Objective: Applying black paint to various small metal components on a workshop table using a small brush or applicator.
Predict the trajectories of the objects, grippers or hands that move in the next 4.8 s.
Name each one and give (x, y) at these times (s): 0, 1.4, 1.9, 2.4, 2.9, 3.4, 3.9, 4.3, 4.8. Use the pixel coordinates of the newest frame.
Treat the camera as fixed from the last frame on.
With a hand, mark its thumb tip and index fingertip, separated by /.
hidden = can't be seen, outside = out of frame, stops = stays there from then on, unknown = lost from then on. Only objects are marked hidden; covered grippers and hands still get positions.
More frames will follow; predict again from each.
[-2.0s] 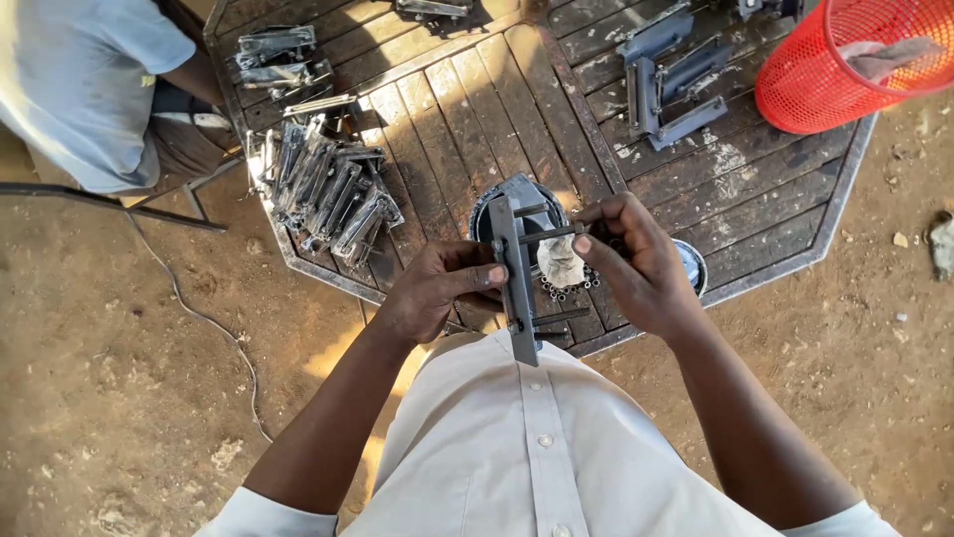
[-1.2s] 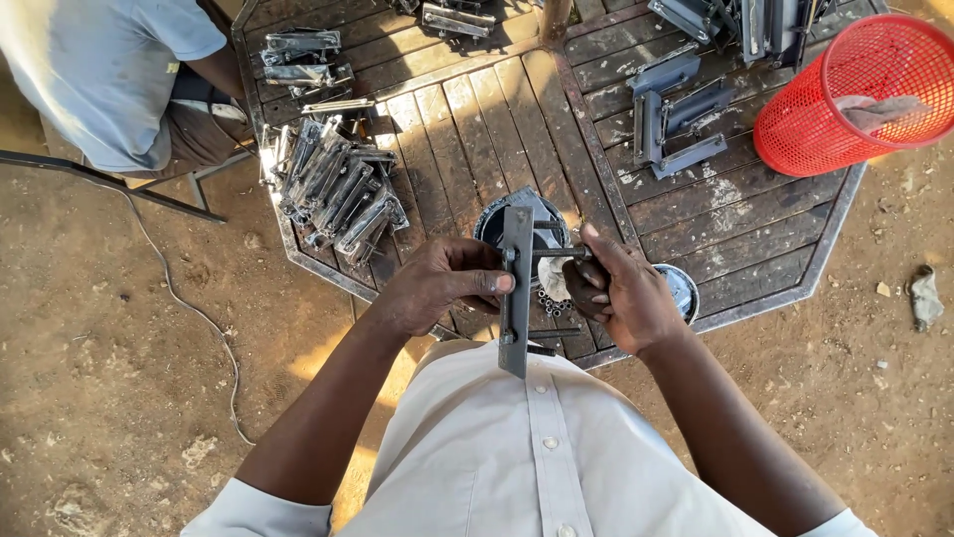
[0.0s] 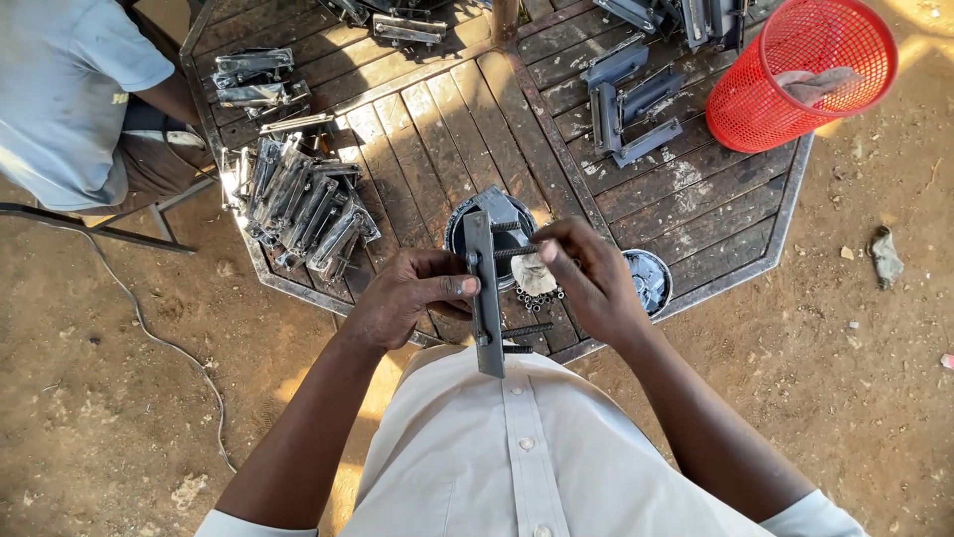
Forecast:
gray metal bracket with bolts: (484, 292) (486, 300) (488, 295) (477, 283) (479, 272) (477, 275) stops
small steel nut: (541, 248) (545, 258) (542, 247) (527, 232) (519, 216) (515, 221) stops
left hand: (482, 283)/(480, 280) (483, 292)/(480, 290) (481, 291)/(480, 286) (471, 273)/(468, 276) (469, 262)/(469, 267) (465, 268)/(469, 272) stops
right hand: (546, 247)/(532, 246) (535, 266)/(529, 258) (562, 248)/(540, 242) (568, 269)/(547, 246) (553, 286)/(538, 268) (556, 299)/(547, 274) (555, 287)/(547, 306) (556, 271)/(547, 299) (551, 284)/(551, 325)

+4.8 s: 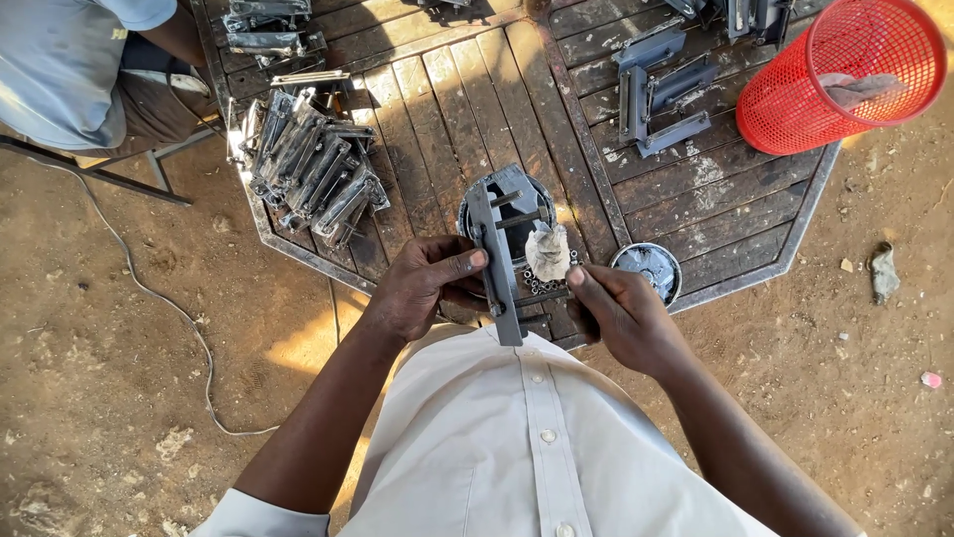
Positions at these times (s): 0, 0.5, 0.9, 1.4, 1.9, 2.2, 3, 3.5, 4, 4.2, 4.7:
gray metal bracket with bolts: (496, 264) (502, 262) (503, 267) (493, 265) (457, 260) (428, 258) (400, 244) (387, 213) (390, 193) (395, 202) (403, 217)
small steel nut: (543, 212) (546, 213) (548, 214) (538, 209) (505, 213) (478, 215) (449, 198) (437, 172) (441, 154) (449, 170) hidden
small steel nut: hidden hidden hidden hidden (521, 292) (488, 295) (461, 275) (447, 246) (440, 211) (433, 214) hidden
small steel nut: hidden hidden hidden hidden hidden hidden hidden hidden (578, 259) (561, 188) (439, 172)
left hand: (486, 257)/(491, 260) (493, 259)/(495, 260) (495, 260)/(497, 263) (483, 257)/(484, 260) (449, 253)/(450, 255) (425, 252)/(425, 254) (393, 236)/(389, 242) (384, 212)/(376, 217) (387, 201)/(383, 194) (391, 217)/(392, 191) (391, 234)/(394, 201)
right hand: (573, 275)/(568, 317) (586, 264)/(568, 321) (584, 265)/(575, 324) (558, 294)/(552, 295) (527, 267)/(525, 324) (493, 274)/(488, 319) (538, 315)/(549, 309) (547, 305)/(548, 313) (580, 261)/(590, 258) (551, 195)/(569, 179) (438, 183)/(448, 164)

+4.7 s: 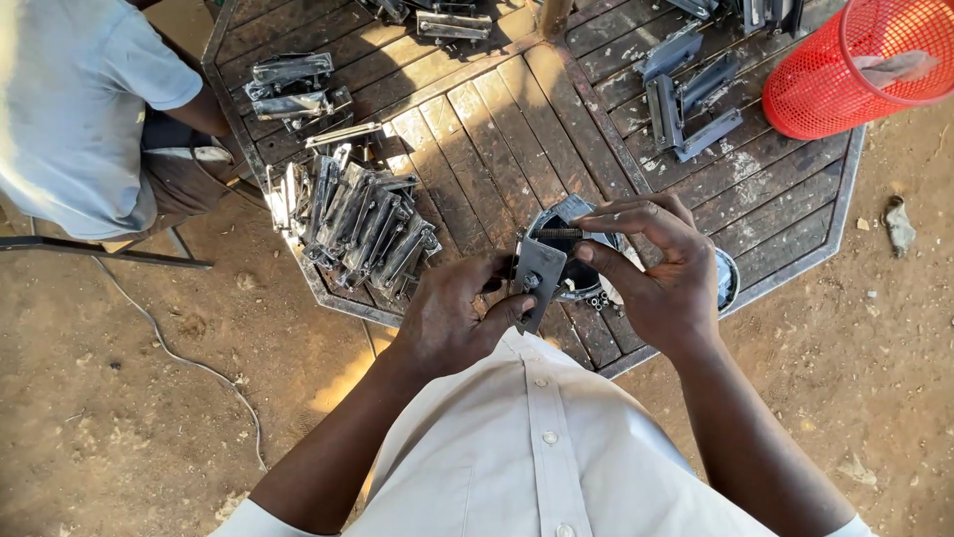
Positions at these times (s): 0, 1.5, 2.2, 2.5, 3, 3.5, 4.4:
gray metal bracket with bolts: (537, 279) (553, 292) (558, 305) (560, 315) (561, 328) (567, 342) (592, 351)
small steel nut: (578, 234) (603, 246) (610, 262) (608, 278) (614, 291) (618, 307) hidden
left hand: (528, 298)/(522, 264) (543, 311)/(536, 270) (544, 320)/(541, 282) (547, 331)/(543, 291) (548, 347)/(545, 303) (555, 361)/(552, 314) (580, 372)/(579, 324)
right hand: (578, 244)/(588, 225) (622, 239)/(600, 241) (627, 245)/(607, 259) (624, 265)/(603, 278) (607, 304)/(604, 272) (633, 290)/(596, 301) (783, 289)/(695, 262)

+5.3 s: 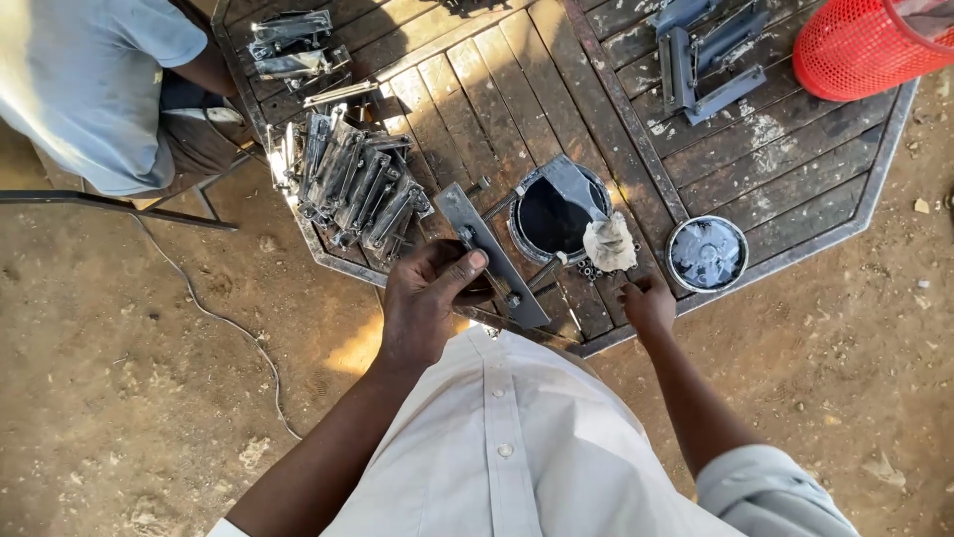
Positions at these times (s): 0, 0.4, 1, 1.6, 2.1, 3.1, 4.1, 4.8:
small steel nut: (517, 192) (512, 173) (520, 177) (525, 182) (523, 173) (519, 179) (506, 182) (507, 179)
small steel nut: (484, 183) (475, 165) (484, 166) (491, 169) (488, 162) (483, 168) (468, 174) (470, 174)
small steel nut: hidden (571, 270) (557, 273) stops
left hand: (481, 256)/(480, 259) (470, 241)/(472, 241) (483, 243)/(481, 244) (482, 244)/(480, 240) (481, 239)/(484, 233) (476, 246)/(478, 237) (471, 254)/(474, 245) (471, 254)/(474, 246)
right hand: (625, 285)/(632, 287) (574, 283)/(585, 257) (556, 286)/(559, 262) (553, 282)/(559, 275) (557, 285)/(558, 268) (548, 284)/(547, 279) (552, 289)/(545, 276) (558, 277)/(552, 264)

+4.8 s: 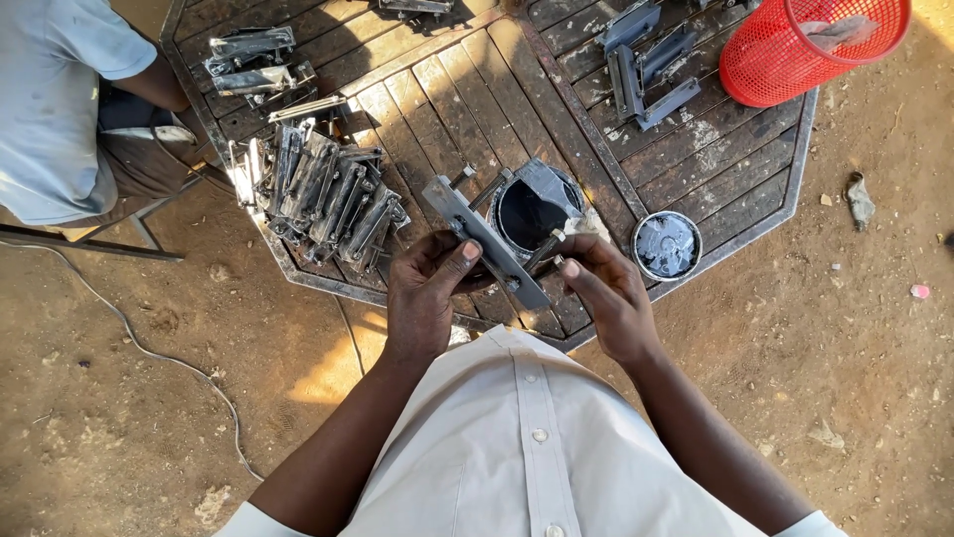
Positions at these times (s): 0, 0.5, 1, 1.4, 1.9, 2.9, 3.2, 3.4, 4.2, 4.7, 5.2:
gray metal bracket with bolts: (486, 245) (484, 242) (487, 240) (473, 239) (475, 227) (538, 193) (572, 153) (582, 92) (591, 61) (583, 55) (492, 66)
paintbrush with rag-wrapped handle: (568, 209) (568, 209) (568, 209) (568, 209) (568, 209) (568, 209) (568, 209) (568, 209) (568, 209) (577, 209) (598, 190)
small steel nut: (505, 175) (501, 169) (503, 167) (489, 165) (486, 156) (558, 128) (593, 96) hidden hidden hidden hidden
small steel nut: (558, 236) (558, 230) (561, 226) (547, 225) (546, 212) (611, 187) (628, 154) hidden hidden hidden hidden
small steel nut: (470, 172) (464, 168) (465, 167) (452, 164) (451, 154) (525, 121) (563, 89) hidden hidden hidden hidden
small steel nut: (559, 261) (559, 257) (553, 256) (543, 252) (544, 241) hidden hidden hidden hidden hidden hidden
left hand: (476, 248)/(475, 241) (476, 245)/(472, 237) (480, 245)/(476, 236) (464, 244)/(463, 238) (465, 228)/(465, 226) (524, 189)/(523, 192) (561, 141)/(559, 155) (583, 80)/(566, 103) (599, 53)/(590, 67) (588, 44)/(559, 57) (500, 58)/(480, 84)
right hand: (562, 262)/(552, 252) (561, 264)/(557, 252) (542, 264)/(558, 266) (542, 255)/(549, 256) (539, 254)/(549, 253) (589, 219)/(591, 228) (662, 189)/(642, 211) (675, 200)/(658, 217) (683, 250)/(669, 256) (577, 227)/(598, 220) (612, 203)/(619, 209)

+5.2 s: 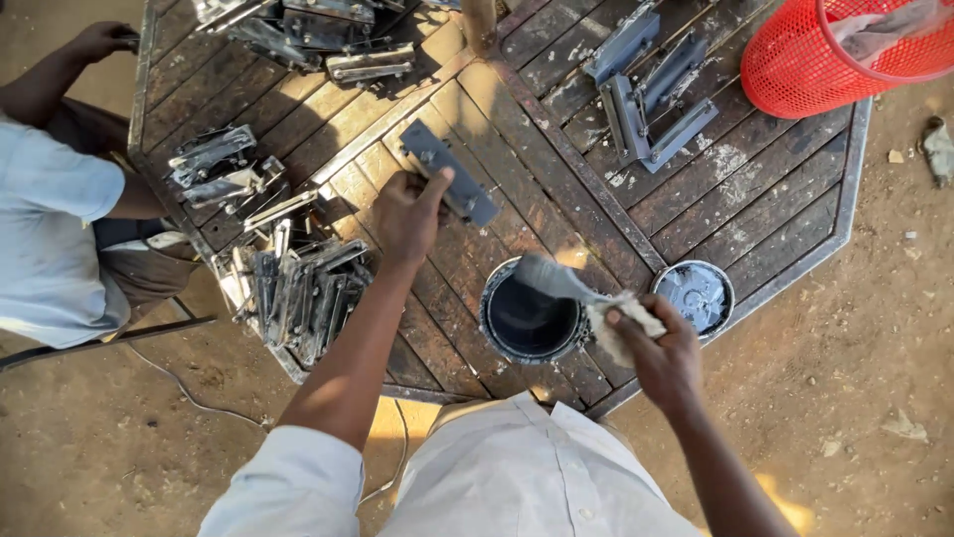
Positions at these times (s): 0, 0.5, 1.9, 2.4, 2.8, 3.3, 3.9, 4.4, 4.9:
gray metal bracket with bolts: (449, 173) (388, 316) (356, 341) (374, 335) (409, 360) (448, 374) (459, 366) (463, 370) (467, 364)
paintbrush with rag-wrapped handle: (590, 298) (548, 312) (546, 314) (535, 341) (565, 324) (600, 331) (614, 332) (617, 331) (630, 327)
left hand: (454, 169)/(441, 191) (377, 319)/(367, 328) (349, 342)/(338, 340) (368, 339)/(347, 332) (414, 369)/(398, 343) (466, 379)/(433, 362) (466, 374)/(450, 345) (468, 370)/(456, 343) (473, 363)/(461, 334)
right hand: (607, 313)/(618, 313) (546, 318)/(564, 316) (546, 314)/(561, 313) (539, 349)/(550, 341) (607, 318)/(605, 325) (636, 320)/(634, 322) (649, 319)/(653, 321) (655, 313)/(656, 320) (668, 313)/(666, 319)

